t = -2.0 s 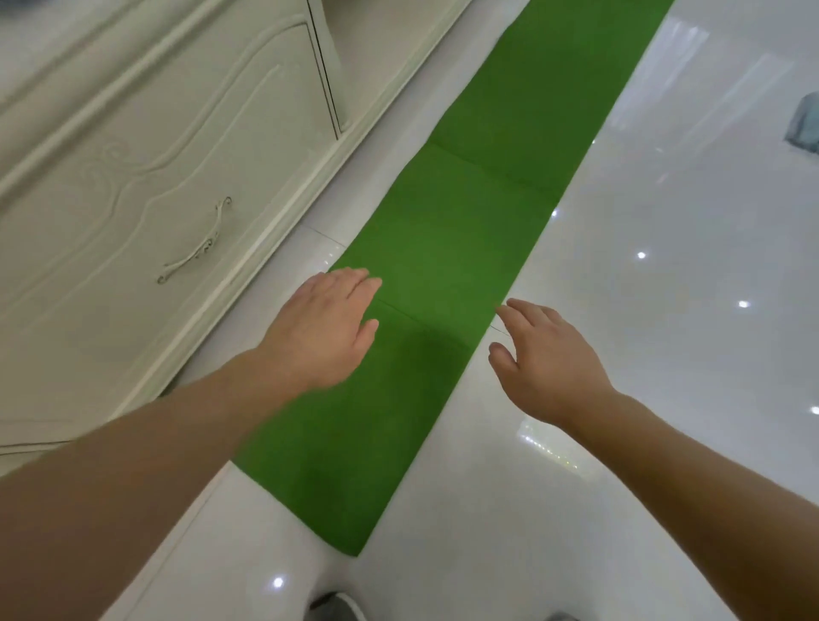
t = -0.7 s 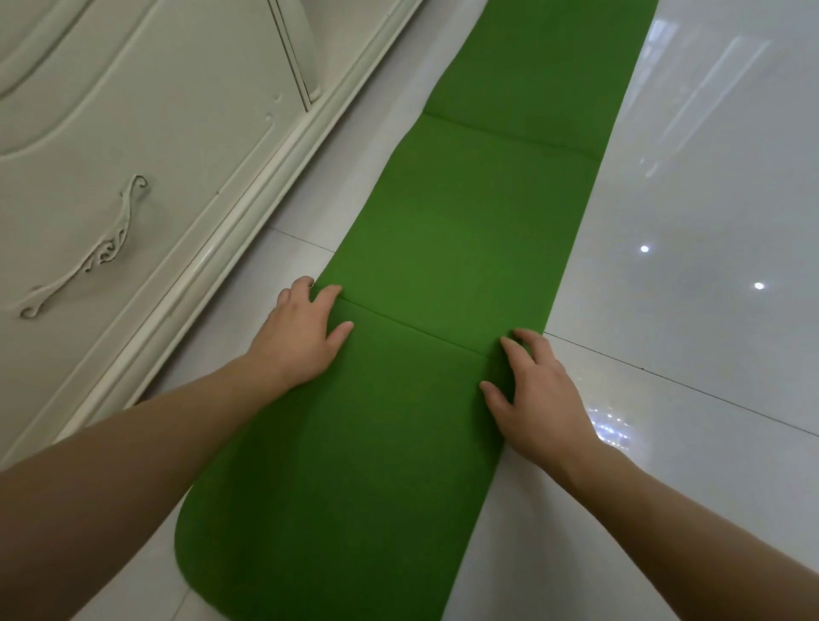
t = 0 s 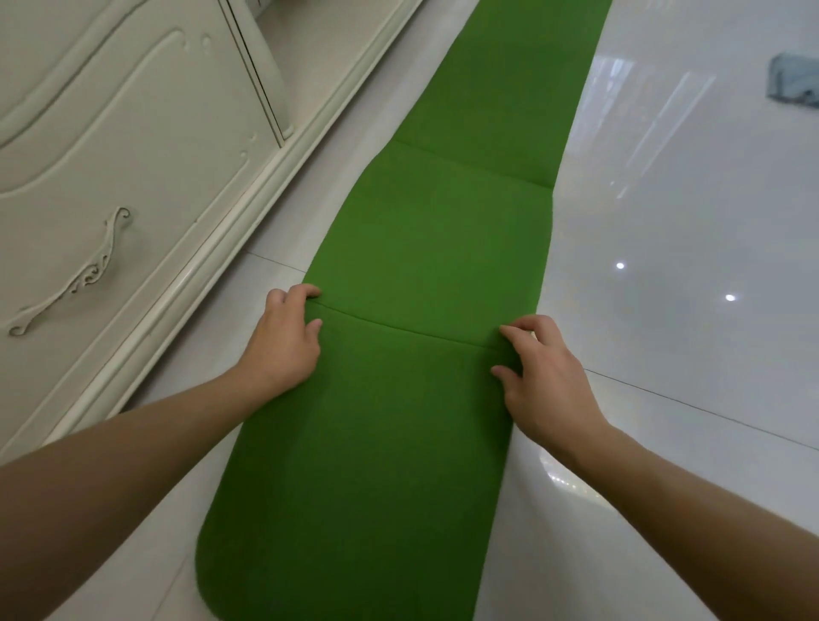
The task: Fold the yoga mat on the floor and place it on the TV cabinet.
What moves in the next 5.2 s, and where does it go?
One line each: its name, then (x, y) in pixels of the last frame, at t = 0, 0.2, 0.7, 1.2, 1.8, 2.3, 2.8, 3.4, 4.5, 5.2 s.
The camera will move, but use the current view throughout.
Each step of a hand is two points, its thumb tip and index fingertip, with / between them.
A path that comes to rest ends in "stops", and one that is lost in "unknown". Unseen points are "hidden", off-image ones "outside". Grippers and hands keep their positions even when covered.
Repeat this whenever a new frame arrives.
green yoga mat: (429, 294) (449, 289) (529, 276) (622, 272) (639, 271) (641, 283) (654, 298) (643, 307) (593, 296) (601, 286)
left hand: (319, 318)/(316, 285) (340, 312)/(333, 278) (415, 304)/(401, 261) (484, 301)/(472, 242) (501, 294)/(493, 259) (491, 305)/(489, 282) (484, 308)/(480, 301) (478, 290)/(479, 279) (466, 342)/(453, 259) (475, 311)/(460, 230)
right hand: (498, 366)/(503, 329) (538, 346)/(543, 305) (672, 328)/(674, 282) outside/(809, 266) outside outside outside outside (734, 336)/(747, 295) (740, 359)/(789, 261)

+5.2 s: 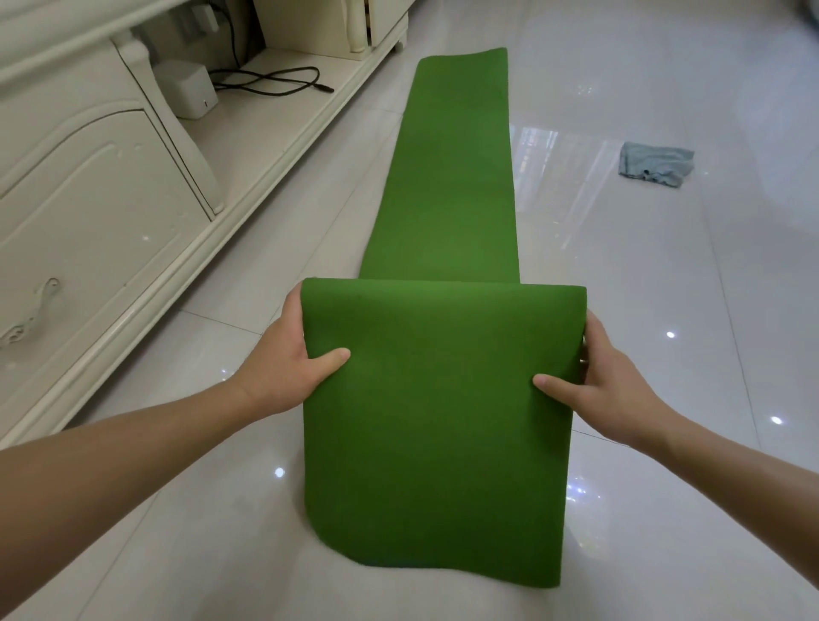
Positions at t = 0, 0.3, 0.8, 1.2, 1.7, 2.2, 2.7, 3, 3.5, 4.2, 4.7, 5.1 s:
green yoga mat: (443, 327) (432, 349) (434, 359) (439, 323) (442, 323) (431, 307) (438, 309) (422, 362) (415, 367) (430, 311) (432, 300) (433, 303)
left hand: (344, 350)/(328, 288) (325, 358)/(311, 292) (334, 359)/(322, 292) (348, 370)/(326, 309) (348, 369)/(324, 301) (341, 379)/(318, 306) (341, 365)/(320, 295) (313, 398)/(298, 326) (307, 403)/(290, 330) (323, 392)/(306, 320) (339, 368)/(329, 310) (345, 369)/(336, 322)
right hand: (539, 377)/(560, 303) (533, 387)/(544, 312) (534, 392)/(539, 327) (533, 357)/(557, 287) (520, 404)/(551, 318) (520, 373)/(546, 307) (529, 357)/(552, 324) (518, 382)/(537, 353) (508, 387)/(528, 356) (509, 379)/(537, 315) (501, 365)/(520, 303) (494, 363)/(509, 313)

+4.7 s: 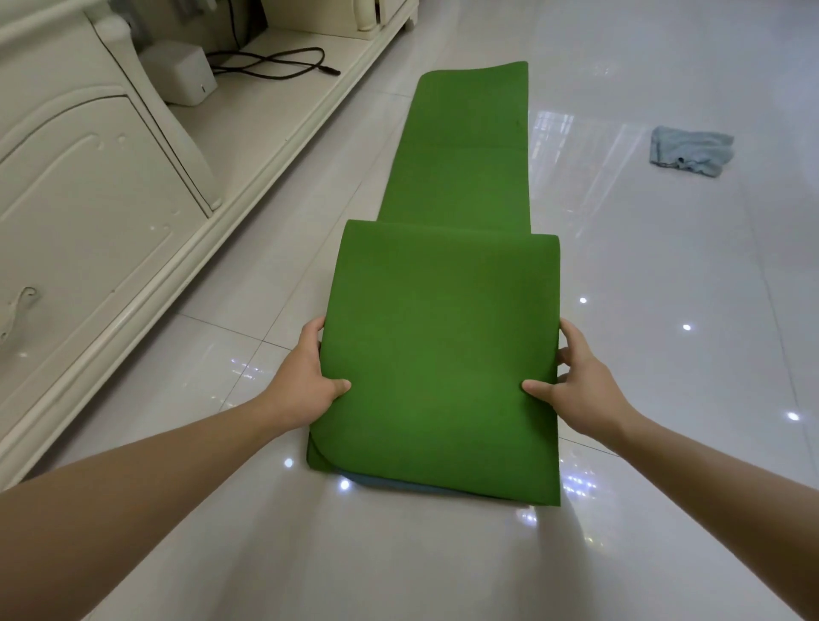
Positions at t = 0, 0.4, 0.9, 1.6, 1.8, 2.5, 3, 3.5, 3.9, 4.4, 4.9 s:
green yoga mat: (448, 307) (449, 310) (448, 309) (450, 335) (446, 355) (449, 378) (449, 367) (448, 371) (454, 378) (455, 401) (446, 434)
left hand: (346, 382)/(335, 318) (352, 380)/(343, 329) (351, 369)/(348, 331) (354, 412)/(346, 339) (349, 441)/(347, 363) (355, 429)/(352, 363) (370, 371)/(365, 324) (370, 376)/(365, 324) (367, 389)/(365, 334) (361, 385)/(357, 306) (318, 388)/(317, 286)
right hand: (525, 381)/(548, 312) (516, 377)/(533, 320) (512, 369)/(532, 323) (525, 408)/(530, 337) (526, 437)/(531, 361) (521, 437)/(538, 361) (515, 385)/(528, 322) (520, 382)/(527, 329) (545, 384)/(540, 337) (562, 380)/(560, 324) (580, 386)/(588, 288)

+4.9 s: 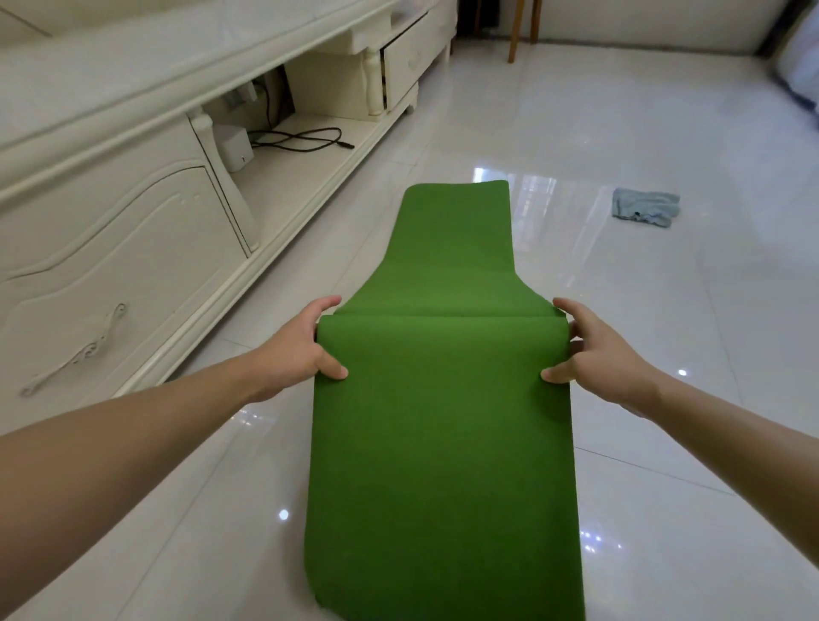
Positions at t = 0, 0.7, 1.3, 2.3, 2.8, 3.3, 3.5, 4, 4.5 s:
green yoga mat: (444, 416) (438, 415) (440, 413) (435, 412) (438, 412) (437, 413) (437, 433) (434, 427) (435, 420)
left hand: (344, 378)/(343, 303) (328, 373)/(329, 317) (335, 363)/(327, 318) (341, 352)/(346, 313) (351, 380)/(341, 318) (351, 360)/(339, 313) (346, 361)/(338, 318) (343, 366)/(329, 322) (352, 402)/(331, 336)
right hand: (546, 375)/(549, 302) (542, 362)/(551, 316) (542, 361)/(555, 319) (532, 359)/(529, 310) (525, 384)/(527, 320) (529, 372)/(533, 316) (527, 378)/(529, 328) (525, 379)/(528, 326) (522, 380)/(537, 321)

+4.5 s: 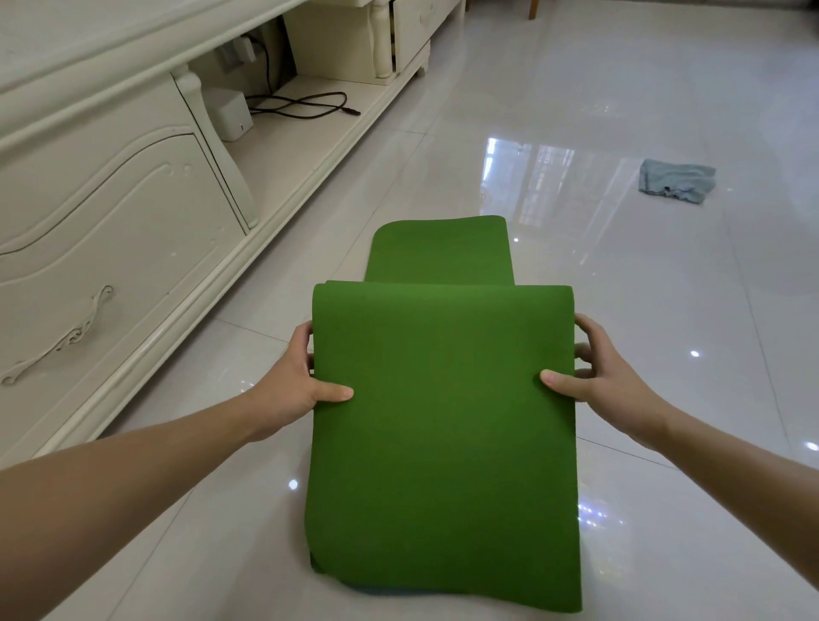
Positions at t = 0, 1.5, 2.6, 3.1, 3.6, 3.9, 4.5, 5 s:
green yoga mat: (444, 416) (432, 422) (432, 378) (436, 360) (435, 333) (436, 329) (437, 386) (425, 407)
left hand: (356, 395)/(334, 323) (330, 365)/(314, 314) (339, 376)/(316, 304) (342, 355)/(326, 317) (339, 373)/(328, 318) (346, 352)/(335, 311) (334, 393)/(324, 350) (322, 424)/(312, 375)
right hand: (540, 375)/(559, 311) (533, 378)/(538, 321) (525, 392)/(524, 314) (529, 373)/(535, 314) (521, 346)/(533, 297) (518, 334)/(529, 290) (532, 376)/(534, 332) (521, 396)/(525, 349)

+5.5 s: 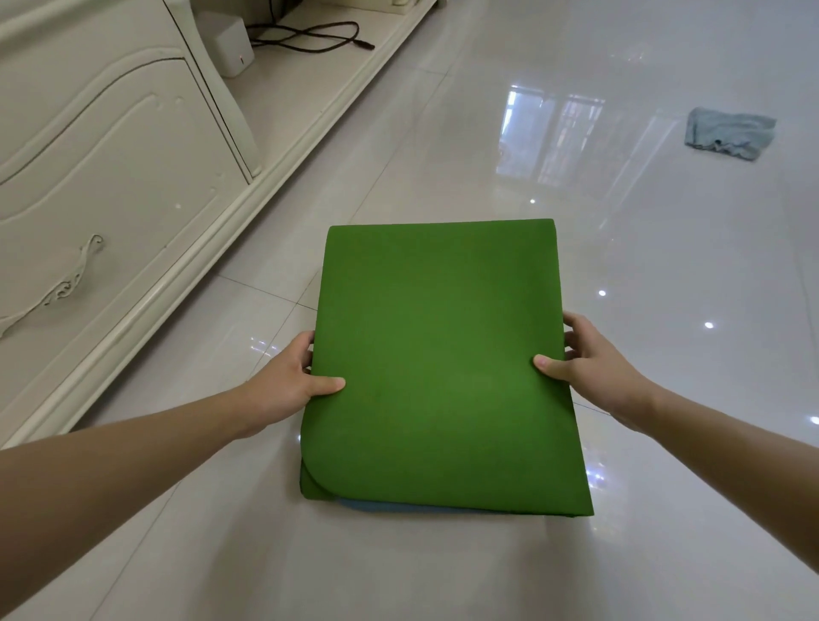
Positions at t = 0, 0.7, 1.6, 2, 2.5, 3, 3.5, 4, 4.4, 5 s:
green yoga mat: (443, 368) (442, 370) (442, 372) (442, 371) (445, 368) (453, 337) (544, 183) hidden hidden hidden
left hand: (343, 380)/(338, 338) (351, 378)/(348, 348) (365, 368)/(347, 333) (362, 371)/(351, 335) (360, 366)/(351, 328) (356, 341)/(340, 290) (319, 204)/(261, 56) unknown
right hand: (535, 357)/(541, 317) (523, 356)/(525, 327) (510, 356)/(526, 317) (511, 354)/(528, 316) (516, 350)/(528, 308) (538, 317)/(562, 249) (774, 131)/outside unknown

